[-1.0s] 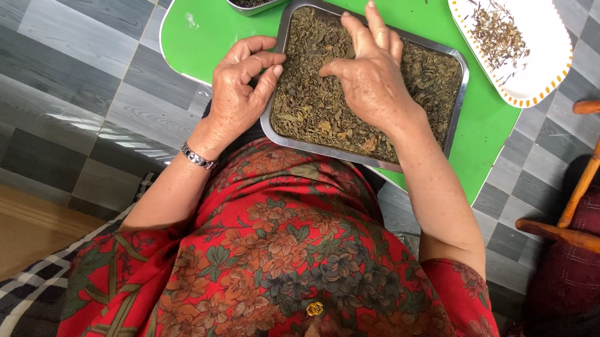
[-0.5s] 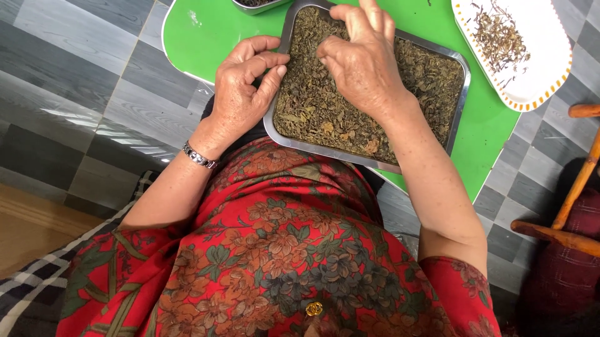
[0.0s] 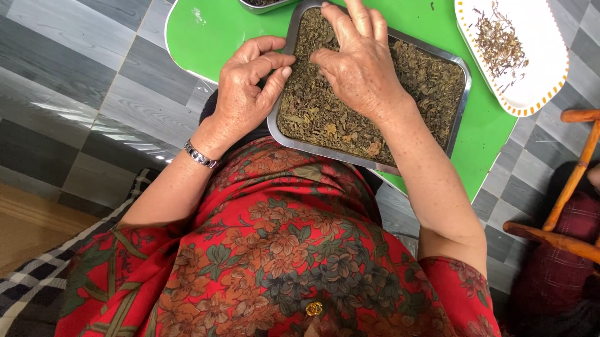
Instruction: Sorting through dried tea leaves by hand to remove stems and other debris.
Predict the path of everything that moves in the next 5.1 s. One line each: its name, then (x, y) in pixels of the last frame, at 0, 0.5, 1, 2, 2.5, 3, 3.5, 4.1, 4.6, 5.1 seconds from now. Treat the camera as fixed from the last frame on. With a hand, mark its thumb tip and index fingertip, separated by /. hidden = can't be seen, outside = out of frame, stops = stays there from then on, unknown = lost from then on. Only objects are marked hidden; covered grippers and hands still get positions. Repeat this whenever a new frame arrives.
small dark dried tea leaf: hidden hidden (357, 75) (355, 73) (349, 72) (346, 69) hidden hidden hidden hidden
left hand: (288, 68)/(292, 59) (287, 69)/(291, 58) (356, 84)/(356, 60) (354, 76)/(357, 65) (346, 76)/(353, 69) (340, 76)/(353, 71) outside/(314, 5) (316, 23)/(324, 19) (342, 60)/(346, 55) (322, 50)/(342, 47)
right hand: (324, 60)/(319, 64) (322, 57)/(330, 63) (360, 69)/(360, 66) (366, 95)/(359, 72) (363, 108)/(355, 80) (370, 111)/(362, 84) (374, 108)/(371, 87) (379, 95)/(382, 69) (357, 93)/(366, 67) (365, 102)/(373, 88)

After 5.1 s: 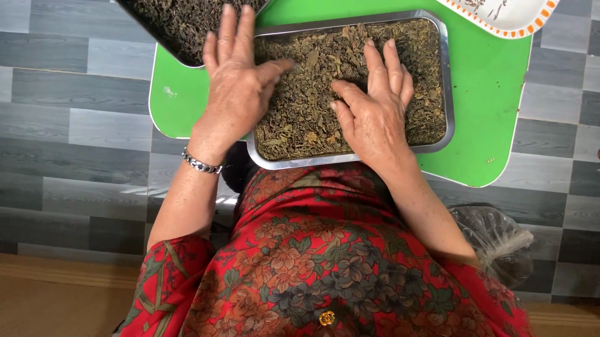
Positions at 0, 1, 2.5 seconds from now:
left hand: (274, 75)/(290, 63) (289, 81)/(290, 73) (294, 69)/(296, 80)
right hand: (333, 103)/(334, 87) (338, 119)/(340, 101) (316, 95)/(321, 87)

